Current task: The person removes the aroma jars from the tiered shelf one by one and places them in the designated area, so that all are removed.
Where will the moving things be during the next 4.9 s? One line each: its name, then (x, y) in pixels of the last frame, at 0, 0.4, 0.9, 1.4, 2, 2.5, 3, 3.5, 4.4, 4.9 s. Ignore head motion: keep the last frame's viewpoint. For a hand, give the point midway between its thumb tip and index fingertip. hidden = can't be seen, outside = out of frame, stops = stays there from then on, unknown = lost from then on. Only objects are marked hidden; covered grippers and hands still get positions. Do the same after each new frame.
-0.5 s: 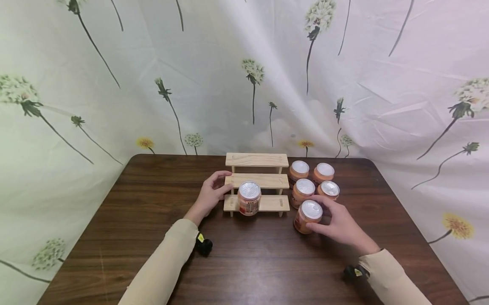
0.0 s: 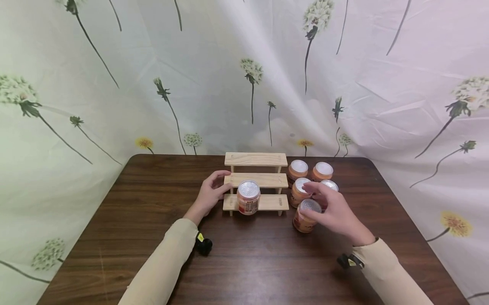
orange jar with silver lid: (248, 197) (248, 197) (248, 197) (248, 197) (249, 198) (261, 198) (302, 192) (337, 191) (342, 211) (335, 217)
right hand: (291, 198) (271, 195) (246, 194) (236, 192) (235, 193) (248, 193) (288, 187) (324, 187) (329, 207) (322, 212)

